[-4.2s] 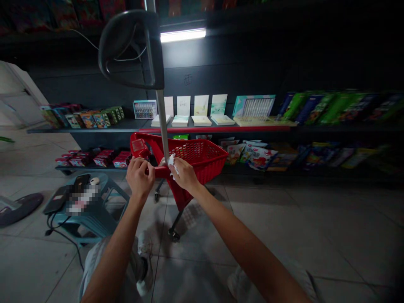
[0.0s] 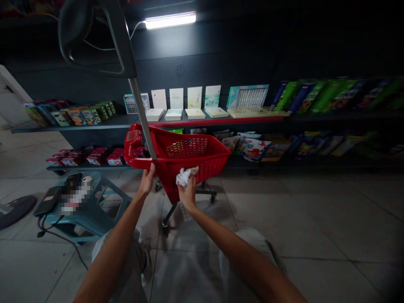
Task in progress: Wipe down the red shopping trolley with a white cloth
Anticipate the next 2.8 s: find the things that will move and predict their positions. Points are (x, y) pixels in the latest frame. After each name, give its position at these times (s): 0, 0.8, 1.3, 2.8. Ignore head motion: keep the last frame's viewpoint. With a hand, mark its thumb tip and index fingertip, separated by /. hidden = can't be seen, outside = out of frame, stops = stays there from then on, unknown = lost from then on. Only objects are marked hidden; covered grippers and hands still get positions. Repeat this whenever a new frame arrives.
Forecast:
white cloth: (186, 176) (224, 161) (183, 180) (170, 196)
right hand: (178, 185)/(183, 174) (222, 166)/(223, 159) (179, 181)/(182, 177) (177, 200)/(169, 200)

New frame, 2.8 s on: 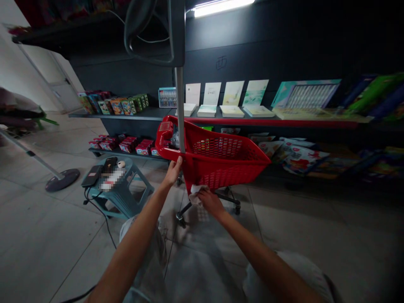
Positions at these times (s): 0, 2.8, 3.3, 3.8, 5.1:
red shopping trolley: (211, 160) (208, 163) (208, 162) (203, 163) (199, 162)
white cloth: (197, 193) hidden (209, 189) (266, 163) (220, 171)
left hand: (181, 156)/(185, 158) (189, 170)/(183, 164) (186, 172)/(181, 166) (183, 173)/(179, 168) (171, 166)/(165, 162)

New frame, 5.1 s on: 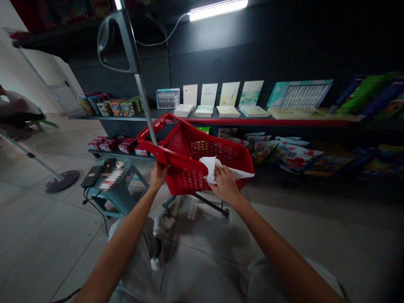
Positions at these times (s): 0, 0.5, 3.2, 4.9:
white cloth: (216, 169) (241, 173) (227, 174) (241, 183)
left hand: (169, 165)/(163, 162) (168, 163)/(162, 160) (189, 176)/(175, 163) (214, 191)/(205, 185)
right hand: (210, 179)/(211, 167) (242, 179)/(240, 173) (227, 188)/(220, 178) (235, 183)/(236, 180)

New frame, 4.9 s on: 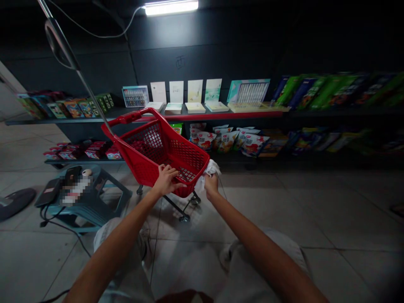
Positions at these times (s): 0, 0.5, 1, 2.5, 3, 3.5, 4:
white cloth: (210, 173) (198, 190) hidden hidden hidden (197, 185) (205, 175)
left hand: (186, 184)/(177, 180) (187, 184)/(178, 180) (189, 185)/(180, 181) (189, 181)/(182, 178) (189, 178)/(184, 175) (189, 179)/(184, 176) (187, 180)/(182, 178)
right hand: (205, 173)/(206, 170) (195, 186)/(199, 179) unknown

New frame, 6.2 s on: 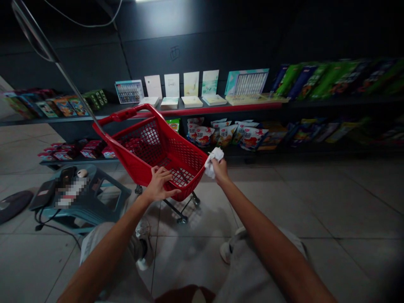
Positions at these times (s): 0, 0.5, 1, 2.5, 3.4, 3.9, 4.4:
red shopping trolley: (157, 153) (164, 162) (174, 167) (177, 183) (176, 180) (174, 180) (178, 179)
white cloth: (213, 161) (188, 151) (190, 143) (170, 169) (177, 165) (180, 157) (182, 149)
left hand: (179, 190)/(171, 186) (168, 190)/(158, 196) (159, 191)/(157, 195) (153, 170)/(143, 152) stops
right hand: (211, 159)/(210, 155) (194, 155)/(190, 149) (194, 147)/(193, 138) (173, 167)/(169, 167) (181, 165)/(178, 160) unknown

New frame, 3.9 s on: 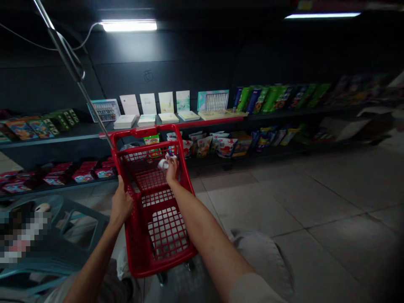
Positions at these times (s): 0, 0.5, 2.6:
red shopping trolley: (157, 202) (161, 200) (167, 181)
white cloth: (161, 175) (163, 166) (165, 181)
left hand: (133, 192)/(121, 174) (132, 193)/(121, 174) (144, 184)/(142, 175)

